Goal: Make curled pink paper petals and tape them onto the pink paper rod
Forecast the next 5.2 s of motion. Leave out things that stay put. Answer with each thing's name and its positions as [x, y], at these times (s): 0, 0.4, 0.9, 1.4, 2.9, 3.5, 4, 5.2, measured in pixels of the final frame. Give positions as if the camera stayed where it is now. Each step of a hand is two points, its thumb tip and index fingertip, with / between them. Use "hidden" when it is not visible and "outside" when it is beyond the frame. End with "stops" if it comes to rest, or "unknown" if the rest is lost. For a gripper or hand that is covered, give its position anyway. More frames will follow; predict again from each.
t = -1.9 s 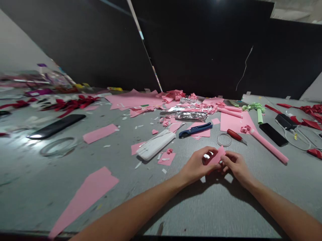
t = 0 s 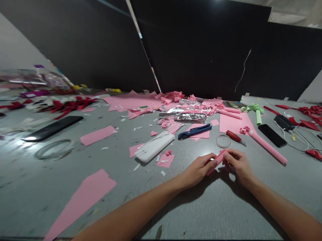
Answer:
left hand: [221, 160]/[217, 169] [221, 160]/[220, 170] [223, 161]/[221, 171] [222, 162]/[223, 171] [221, 162]/[216, 172] [215, 162]/[214, 168] [220, 164]/[214, 173] [221, 162]/[218, 174]
right hand: [223, 153]/[219, 157] [221, 156]/[221, 167] [222, 158]/[218, 163] [221, 158]/[218, 166] [222, 155]/[223, 167] [224, 153]/[225, 166] [223, 155]/[223, 166] [221, 158]/[221, 169]

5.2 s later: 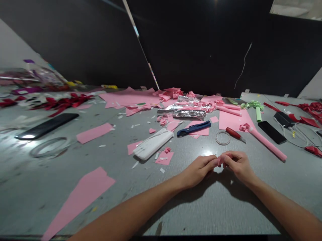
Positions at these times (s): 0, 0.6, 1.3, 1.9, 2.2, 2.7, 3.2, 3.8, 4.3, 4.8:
small folded pink paper: [220, 161] [221, 159] [221, 159] [221, 158] [222, 155] stops
left hand: [221, 159]/[218, 171] [222, 160]/[220, 169] [222, 161]/[220, 172] [222, 160]/[218, 171] [220, 158]/[218, 167] [220, 157]/[220, 166] [219, 157]/[223, 164] [220, 158]/[225, 164] [220, 157]/[225, 159] [219, 158]/[224, 158]
right hand: [221, 155]/[221, 166] [225, 151]/[222, 165] [223, 152]/[222, 165] [223, 151]/[221, 163] [218, 157]/[218, 163] [220, 155]/[219, 163] [218, 155]/[218, 163] [216, 156]/[219, 171] [220, 155]/[211, 155] [222, 153]/[213, 155]

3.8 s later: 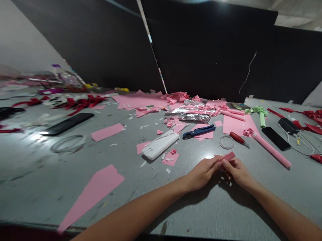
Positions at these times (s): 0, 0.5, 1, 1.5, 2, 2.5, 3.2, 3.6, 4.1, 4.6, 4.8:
small folded pink paper: [227, 157] [227, 156] [227, 158] [226, 159] [226, 159] [226, 156] [227, 159] [220, 183] [218, 176] [219, 171] [218, 170]
left hand: [224, 162]/[228, 168] [224, 161]/[229, 164] [224, 162]/[227, 162] [223, 162]/[228, 165] [224, 161]/[230, 162] [221, 159]/[220, 171] [222, 166]/[215, 175] [223, 166]/[222, 170] [219, 158]/[217, 167] [218, 156]/[217, 164] [217, 154]/[215, 163]
right hand: [221, 160]/[223, 175] [224, 159]/[216, 158] [227, 157]/[217, 159] [228, 156]/[219, 159] [230, 154]/[221, 159] [234, 150]/[224, 152] [228, 155]/[224, 164] [218, 171]/[227, 186] [216, 170]/[226, 185] [216, 168]/[223, 185] [215, 167]/[223, 184]

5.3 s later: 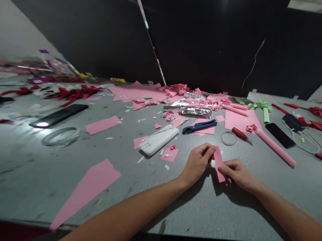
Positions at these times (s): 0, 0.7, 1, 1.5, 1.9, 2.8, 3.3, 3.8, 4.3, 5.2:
small folded pink paper: [219, 164] [217, 155] [215, 154] [221, 160] [223, 167] [201, 138] [215, 159] [220, 158] [219, 156] [222, 156]
left hand: [216, 146]/[215, 155] [210, 140]/[210, 150] [209, 139]/[209, 148] [216, 145]/[215, 155] [227, 162]/[225, 159] [202, 130]/[197, 141] [221, 151]/[214, 160] [228, 162]/[222, 162] [228, 165]/[219, 160] [225, 161]/[222, 160]
right hand: [216, 165]/[224, 182] [216, 165]/[218, 178] [216, 162]/[217, 177] [221, 161]/[220, 174] [220, 162]/[217, 176] [223, 155]/[221, 166] [216, 162]/[215, 167] [220, 160]/[218, 170] [216, 168]/[215, 167] [220, 164]/[217, 168]

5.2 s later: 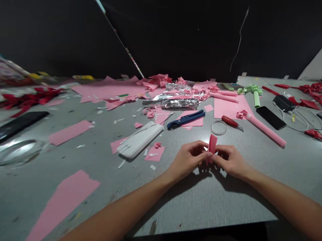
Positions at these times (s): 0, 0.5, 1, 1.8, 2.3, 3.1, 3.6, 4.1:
small folded pink paper: [212, 147] [217, 155] [208, 155] [211, 150] [208, 149] [211, 151] stops
left hand: [214, 153]/[212, 151] [212, 157]/[208, 166] [211, 149]/[213, 152] [211, 148]/[208, 142] [207, 147]/[208, 147] [202, 158]/[201, 161] [202, 153]/[204, 156] [198, 158]/[201, 162]
right hand: [210, 156]/[207, 160] [215, 146]/[213, 149] [212, 151]/[214, 154] [218, 147]/[216, 142] [217, 150]/[212, 153] [217, 154]/[216, 158] [218, 154]/[210, 156] [222, 154]/[217, 160]

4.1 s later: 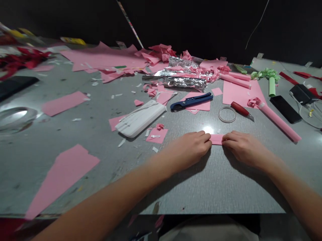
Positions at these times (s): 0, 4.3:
left hand: [202, 145]/[205, 149] [210, 165]/[211, 150]
right hand: [228, 143]/[223, 148] [220, 157]/[215, 149]

